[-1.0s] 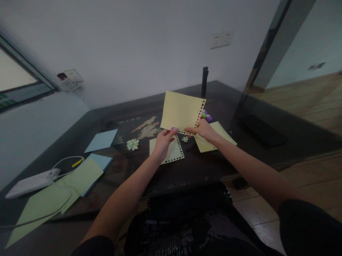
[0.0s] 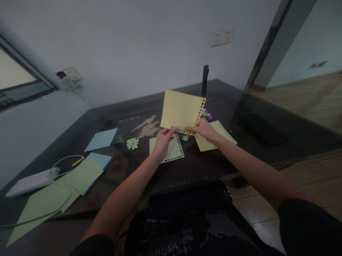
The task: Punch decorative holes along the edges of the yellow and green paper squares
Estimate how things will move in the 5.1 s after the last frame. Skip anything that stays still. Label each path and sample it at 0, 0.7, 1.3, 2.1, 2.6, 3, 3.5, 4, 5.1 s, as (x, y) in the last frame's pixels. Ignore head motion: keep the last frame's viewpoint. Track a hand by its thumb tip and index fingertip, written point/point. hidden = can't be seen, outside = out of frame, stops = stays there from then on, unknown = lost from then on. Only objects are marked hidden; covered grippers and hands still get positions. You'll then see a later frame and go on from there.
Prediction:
yellow paper square with punched edges: (182, 112) (182, 112) (182, 112) (182, 111) (184, 112) (185, 111) (189, 107) (189, 107) (212, 88)
small purple craft punch: (174, 129) (173, 129) (173, 129) (175, 129) (176, 129) (177, 129) (181, 131) (184, 139) (181, 130)
left hand: (176, 128)/(176, 131) (175, 128)/(175, 130) (175, 128)/(175, 130) (176, 128)/(177, 130) (178, 128)/(179, 130) (179, 130)/(179, 129) (185, 134)/(183, 129) (188, 144)/(188, 135) (185, 134)/(184, 126)
right hand: (185, 130)/(183, 124) (184, 129)/(183, 124) (184, 130)/(182, 123) (185, 128)/(184, 121) (187, 126)/(186, 120) (187, 125)/(187, 122) (189, 122)/(189, 118) (190, 122)/(189, 118) (207, 105)/(207, 103)

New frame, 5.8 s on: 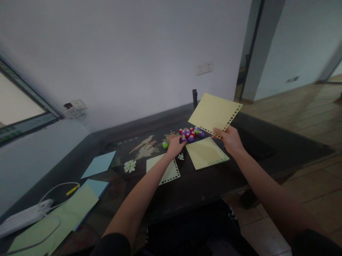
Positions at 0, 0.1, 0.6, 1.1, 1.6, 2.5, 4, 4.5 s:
yellow paper square with punched edges: (215, 114) (214, 114) (210, 117) (195, 132) (198, 137) (206, 152) (207, 152) (204, 153)
left hand: (186, 142)/(185, 140) (186, 141)/(185, 139) (182, 139)/(182, 134) (180, 131)/(180, 130) (184, 139)/(179, 138) (191, 154)/(189, 152) (192, 155)/(191, 153) (164, 151)/(164, 152)
right hand: (213, 129)/(214, 128) (212, 130)/(214, 128) (210, 131)/(211, 131) (203, 142)/(203, 141) (209, 135)/(209, 134) (214, 146)/(212, 140) (215, 146)/(215, 142) (201, 138)/(200, 136)

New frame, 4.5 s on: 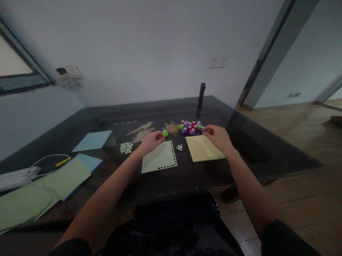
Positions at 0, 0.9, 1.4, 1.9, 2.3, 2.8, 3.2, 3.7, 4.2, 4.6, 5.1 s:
light green paper square with punched edges: (159, 156) (159, 156) (158, 156) (155, 143) (158, 134) (154, 128) (142, 123) (143, 123) (147, 125) (143, 123) (153, 119)
small green craft punch: (165, 133) (165, 133) (165, 133) hidden hidden hidden (164, 134) (166, 138) (167, 139) (166, 135) (175, 135)
left hand: (164, 139)/(164, 140) (152, 151)/(152, 144) (150, 150)/(149, 145) (146, 133)/(147, 131) (157, 143)/(158, 144) (156, 140)/(158, 143) (149, 133)/(153, 135) (150, 135)/(154, 135) (155, 138)/(156, 138) (154, 138)/(155, 137) (166, 135)/(167, 135)
right hand: (204, 133)/(203, 131) (166, 147)/(165, 140) (167, 146)/(167, 141) (166, 138)/(165, 137) (169, 128)/(169, 129) (174, 119)/(171, 125) (165, 136)/(164, 129) (164, 140)/(162, 136) (164, 143)/(167, 139) (165, 138)/(164, 133) (175, 135)/(174, 131)

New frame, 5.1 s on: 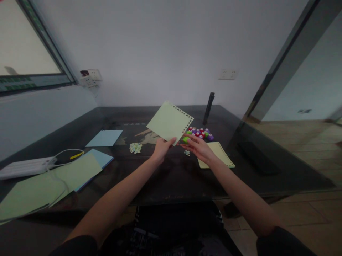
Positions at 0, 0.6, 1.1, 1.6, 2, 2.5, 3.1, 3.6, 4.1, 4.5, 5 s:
light green paper square with punched edges: (170, 122) (175, 125) (178, 126) stops
left hand: (177, 138)/(177, 139) (178, 142)/(177, 144) (181, 145)/(179, 146) (181, 145)/(179, 146) stops
right hand: (187, 140)/(185, 136) (187, 143)/(186, 139) (186, 144)/(188, 141) stops

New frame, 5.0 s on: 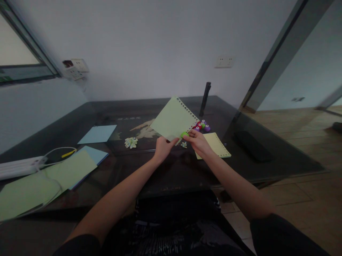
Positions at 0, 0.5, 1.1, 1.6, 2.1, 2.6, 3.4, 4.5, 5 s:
light green paper square with punched edges: (174, 119) (174, 119) (173, 119) (166, 118) (166, 118) (166, 118) (166, 118) (168, 120) (170, 122)
small green craft punch: (184, 134) (184, 134) (183, 134) (185, 134) (186, 133) (184, 151) (183, 143) (193, 126) (206, 114)
left hand: (178, 139)/(176, 141) (178, 139)/(177, 140) (176, 137)/(175, 138) stops
right hand: (183, 137)/(185, 133) (183, 136)/(186, 135) (182, 137)/(184, 133) (186, 131)/(184, 133) (187, 129)/(184, 133) (184, 150)/(181, 153) (182, 140)/(182, 144) (192, 127)/(191, 122) (203, 114)/(204, 114)

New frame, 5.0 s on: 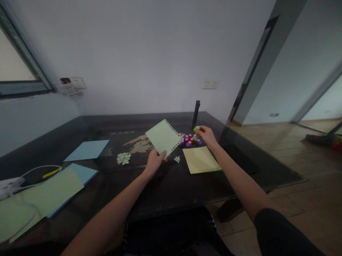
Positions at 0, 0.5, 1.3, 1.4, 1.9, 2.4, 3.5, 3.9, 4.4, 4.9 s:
light green paper square with punched edges: (164, 138) (165, 140) (167, 141) (167, 141) (168, 141) (172, 143) (203, 156) (202, 159) stops
small green craft punch: (197, 129) (196, 140) (201, 133) (202, 134) (202, 138) hidden (201, 140) stops
left hand: (167, 151)/(167, 153) (168, 153)/(167, 154) (169, 154)/(168, 155) (169, 154)/(168, 156) (170, 155)/(169, 156) (173, 157)/(172, 157) (190, 159)/(190, 159) (190, 163)/(191, 164) (191, 164)/(192, 163) (201, 174)/(202, 167)
right hand: (194, 130)/(195, 130) (194, 144)/(194, 141) (200, 134)/(201, 132) (202, 135)/(203, 133) (202, 140)/(201, 138) (194, 135)/(193, 134) (211, 151)/(211, 144) (209, 156)/(208, 149) (209, 156)/(208, 151) (200, 148)/(198, 148)

